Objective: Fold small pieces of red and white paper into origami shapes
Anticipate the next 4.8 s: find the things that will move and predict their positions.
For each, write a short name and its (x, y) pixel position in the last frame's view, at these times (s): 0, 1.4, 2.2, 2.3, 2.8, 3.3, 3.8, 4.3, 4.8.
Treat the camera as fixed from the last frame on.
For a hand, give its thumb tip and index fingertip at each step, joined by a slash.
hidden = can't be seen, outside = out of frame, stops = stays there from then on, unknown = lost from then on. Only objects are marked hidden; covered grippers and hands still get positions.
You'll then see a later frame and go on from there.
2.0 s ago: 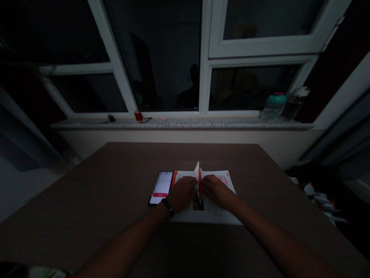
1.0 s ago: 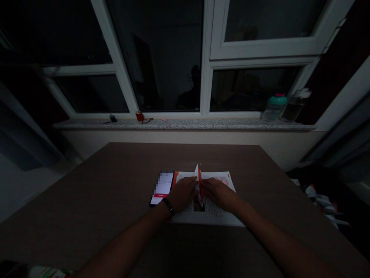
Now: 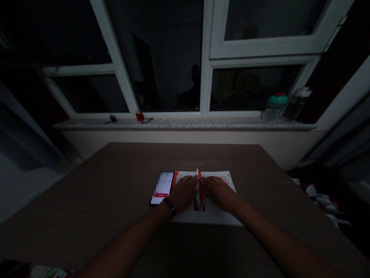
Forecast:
left hand: (196, 190)/(201, 180) (195, 194)/(199, 183) (199, 195)/(202, 184) (200, 197)/(202, 183) (199, 196)/(201, 183) (200, 200)/(201, 181) (203, 194)/(201, 183) (203, 203)/(202, 183) (201, 203)/(204, 185)
right hand: (205, 191)/(198, 183) (207, 190)/(202, 186) (206, 188)/(202, 186) (206, 190)/(202, 186) (206, 193)/(201, 185) (205, 196)/(201, 184) (207, 193)/(200, 184) (205, 199)/(200, 183) (208, 194)/(200, 185)

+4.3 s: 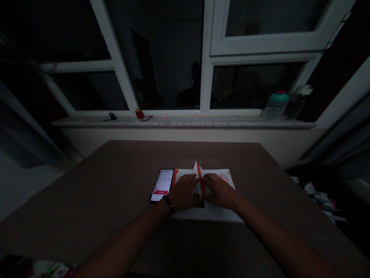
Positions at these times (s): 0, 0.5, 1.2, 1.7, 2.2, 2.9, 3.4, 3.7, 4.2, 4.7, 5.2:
left hand: (202, 200)/(202, 180) (200, 200)/(203, 183) (198, 205)/(203, 185) (199, 194)/(202, 189) (197, 187)/(198, 187) (197, 191)/(200, 187) (197, 191)/(201, 189) (195, 182)/(198, 184) (200, 197)/(199, 185) (200, 206)/(199, 189) (196, 189)/(200, 189)
right hand: (204, 196)/(200, 181) (207, 191)/(200, 182) (206, 188)/(199, 181) (206, 183)/(200, 181) (206, 185)/(200, 181) (205, 202)/(200, 181) (206, 185)/(199, 181) (204, 185)/(199, 185) (204, 191)/(198, 184) (205, 204)/(199, 183) (207, 186)/(202, 188)

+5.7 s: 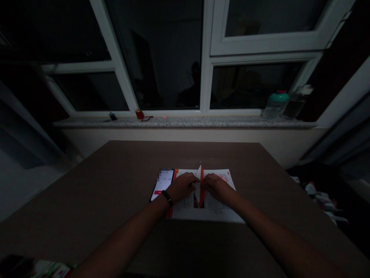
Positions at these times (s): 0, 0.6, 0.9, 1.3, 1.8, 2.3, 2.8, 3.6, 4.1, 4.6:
left hand: (193, 187)/(199, 184) (200, 198)/(201, 185) (200, 199)/(201, 186) (201, 201)/(203, 185) (201, 201)/(202, 184) (199, 199)/(203, 185) (195, 193)/(203, 184) stops
right hand: (207, 188)/(202, 188) (206, 192)/(202, 185) (207, 191)/(203, 188) (207, 190)/(203, 187) (205, 196)/(202, 186) (204, 193)/(203, 185) (204, 200)/(202, 186) (211, 193)/(202, 185) (212, 188)/(208, 189) (214, 190)/(211, 191)

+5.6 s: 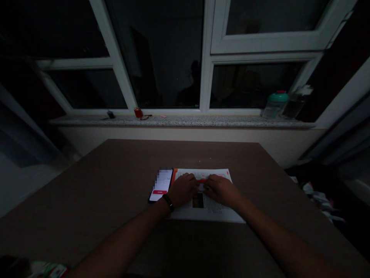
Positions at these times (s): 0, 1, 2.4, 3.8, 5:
left hand: (198, 190)/(199, 186) (198, 185)/(199, 186) (199, 184)/(196, 184) (194, 183)/(196, 183) (198, 191)/(203, 189)
right hand: (206, 191)/(205, 188) (204, 187)/(203, 187) (204, 183)/(206, 186) (204, 183)/(207, 185) (211, 189)/(203, 189)

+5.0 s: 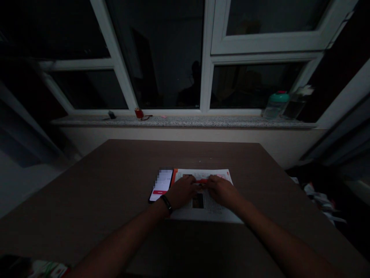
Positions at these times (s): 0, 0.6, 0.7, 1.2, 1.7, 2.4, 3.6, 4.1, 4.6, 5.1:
left hand: (198, 192)/(204, 189) (194, 189)/(198, 188) stops
right hand: (211, 189)/(203, 189) (213, 188)/(207, 191) (213, 188)/(208, 191) (213, 186)/(212, 190) (214, 187)/(212, 190) (206, 185)/(206, 181) (206, 192)/(202, 185) (206, 189)/(202, 180) (205, 191)/(201, 182) (213, 191)/(203, 184)

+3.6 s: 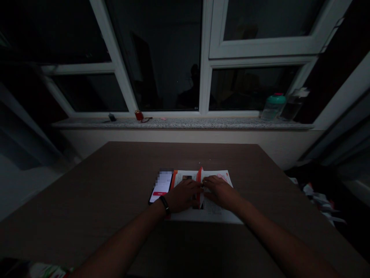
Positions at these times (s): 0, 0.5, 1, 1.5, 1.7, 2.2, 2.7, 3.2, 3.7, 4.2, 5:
left hand: (199, 205)/(205, 192) (198, 202)/(205, 189) (197, 201)/(203, 189) (196, 199)/(205, 188) (197, 197)/(203, 187) (199, 195)/(202, 191) (200, 189)/(199, 191) (200, 188)/(197, 190) (199, 187)/(198, 188) (198, 187)/(199, 187) (199, 193)/(200, 187)
right hand: (206, 194)/(202, 186) (206, 190)/(202, 181) (205, 192)/(201, 183) (213, 192)/(203, 186) (216, 193)/(204, 186) (206, 196)/(202, 191) (206, 192)/(205, 192) (205, 189)/(206, 192) (206, 188)/(207, 191) (206, 188)/(207, 187) (209, 188)/(204, 187)

